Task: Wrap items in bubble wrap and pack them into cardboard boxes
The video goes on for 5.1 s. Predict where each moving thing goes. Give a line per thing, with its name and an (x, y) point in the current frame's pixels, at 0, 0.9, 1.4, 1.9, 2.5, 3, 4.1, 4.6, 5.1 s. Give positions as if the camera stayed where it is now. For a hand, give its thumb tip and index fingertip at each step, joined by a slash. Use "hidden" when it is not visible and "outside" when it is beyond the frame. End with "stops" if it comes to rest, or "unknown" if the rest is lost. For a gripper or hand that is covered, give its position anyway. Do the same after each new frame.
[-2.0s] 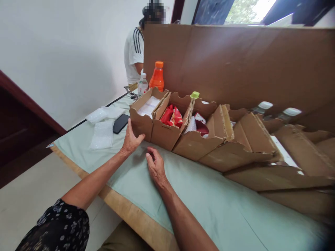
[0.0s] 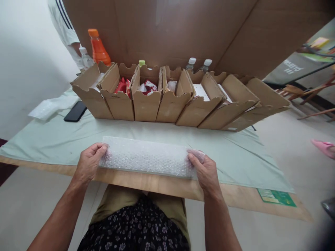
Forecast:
bubble wrap sheet: (149, 157) (97, 151) (38, 110) hidden hidden hidden hidden hidden hidden
cardboard box with red and pink snack packets: (256, 106) (256, 106) (256, 106) (256, 106) (258, 110) (260, 142) (194, 136) (184, 147) (194, 146)
left hand: (108, 147)/(107, 149) (98, 150)/(104, 149) (48, 110)/(48, 108) (103, 154)/(94, 141) (143, 157)/(142, 150) (143, 156)/(143, 150) (172, 149)/(169, 142) (159, 155)/(157, 149) (163, 155)/(160, 151)
right hand: (187, 153)/(185, 152) (114, 146)/(113, 139) (156, 148)/(155, 147) (160, 158)/(155, 156) (269, 114)/(260, 112) (251, 138)/(247, 140) (219, 151)/(216, 144) (207, 150)/(204, 149) (206, 156)/(205, 154)

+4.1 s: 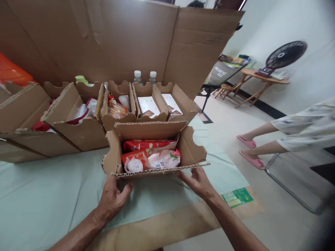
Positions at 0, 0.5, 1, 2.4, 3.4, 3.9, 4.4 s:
cardboard box with red and pink snack packets: (153, 152) (148, 164) (157, 160) (166, 150) (162, 163) (184, 163) (208, 152)
bubble wrap sheet: (135, 165) (135, 165) (135, 165) (149, 158) (125, 230) (112, 190) (113, 182)
left hand: (128, 177)/(125, 167) (119, 185)/(118, 176) (121, 187)/(120, 179) (130, 184)/(133, 160) (110, 224)/(123, 203) (103, 188)/(108, 178) (103, 179)/(108, 171)
right hand: (175, 168)/(174, 157) (169, 163)/(168, 161) (170, 169)/(170, 166) (157, 147)/(159, 155) (155, 204)/(150, 184) (211, 173)/(204, 175) (250, 155)/(232, 150)

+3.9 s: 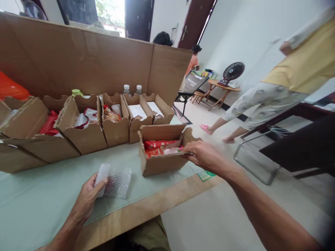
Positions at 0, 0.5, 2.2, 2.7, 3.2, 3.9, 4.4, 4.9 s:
cardboard box with red and pink snack packets: (167, 150) (183, 142) (178, 134) stops
bubble wrap sheet: (114, 181) (114, 175) (113, 175) (114, 178) (108, 167) (113, 179) stops
bubble wrap sheet: hidden hidden hidden hidden (156, 119) (97, 184) (103, 192) (104, 189)
left hand: (109, 176)/(110, 172) (108, 169)/(110, 166) (95, 164)/(98, 160) (96, 166)/(97, 162) (83, 159)/(85, 162) (92, 198)/(85, 172) (86, 212)/(96, 187) (74, 204)/(84, 184)
right hand: (184, 154)/(180, 156) (206, 140)/(197, 138) (155, 117)/(157, 117) unknown

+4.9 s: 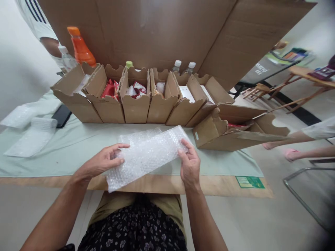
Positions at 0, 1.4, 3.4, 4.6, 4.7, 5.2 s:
bubble wrap sheet: (148, 158) (147, 144) (133, 149) stops
left hand: (126, 160)/(130, 148) (127, 137)/(125, 128) (132, 150)/(135, 144) (141, 171)/(146, 164) (140, 167)/(143, 162) (134, 178)/(139, 176)
right hand: (177, 148)/(180, 139) (170, 142)/(173, 134) unknown

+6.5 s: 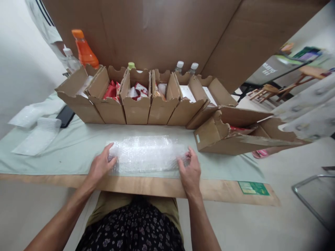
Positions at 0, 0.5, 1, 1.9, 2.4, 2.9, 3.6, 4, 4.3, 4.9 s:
bubble wrap sheet: (162, 89) (162, 89) (158, 103) (145, 159) (143, 163) (145, 170) (151, 150) (152, 154) stops
bubble wrap sheet: (132, 92) (132, 92) (132, 92) (132, 92) (132, 92) (132, 92) (132, 92) (135, 98) (136, 79) (150, 162)
left hand: (116, 157)/(112, 143) (145, 166)/(148, 151) (147, 169)/(149, 151) (151, 165)/(139, 140) (127, 166)/(124, 145) (128, 173)/(127, 177) (133, 146)/(134, 137) (135, 151)/(136, 141) (132, 146)/(130, 134) (136, 148)/(140, 141)
right hand: (180, 158)/(187, 148) (178, 98)/(174, 94) (159, 82)/(163, 84) (152, 156)/(152, 161) (159, 162)/(157, 165) (179, 153)/(178, 158) (176, 122)/(175, 120) (132, 93)/(132, 87) (136, 72)/(135, 68) (170, 168)/(168, 170)

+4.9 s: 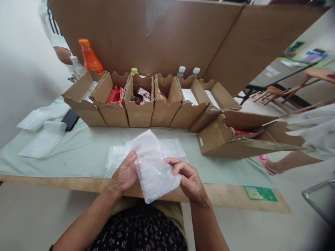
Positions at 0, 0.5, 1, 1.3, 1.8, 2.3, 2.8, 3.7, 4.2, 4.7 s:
bubble wrap sheet: (153, 166) (164, 169) (150, 166) (156, 165) (160, 157) stops
left hand: (140, 153)/(143, 145) (163, 188)/(169, 166) (133, 155)/(136, 151) (142, 157)/(146, 145) (159, 173)/(159, 151) (161, 172)/(159, 151) (158, 169)/(160, 152) unknown
right hand: (173, 173)/(172, 174) (166, 178)/(166, 162) (169, 152)/(169, 150) (175, 151)/(179, 144) (169, 95)/(165, 100) (165, 104)/(161, 108) (165, 104)/(162, 107) unknown

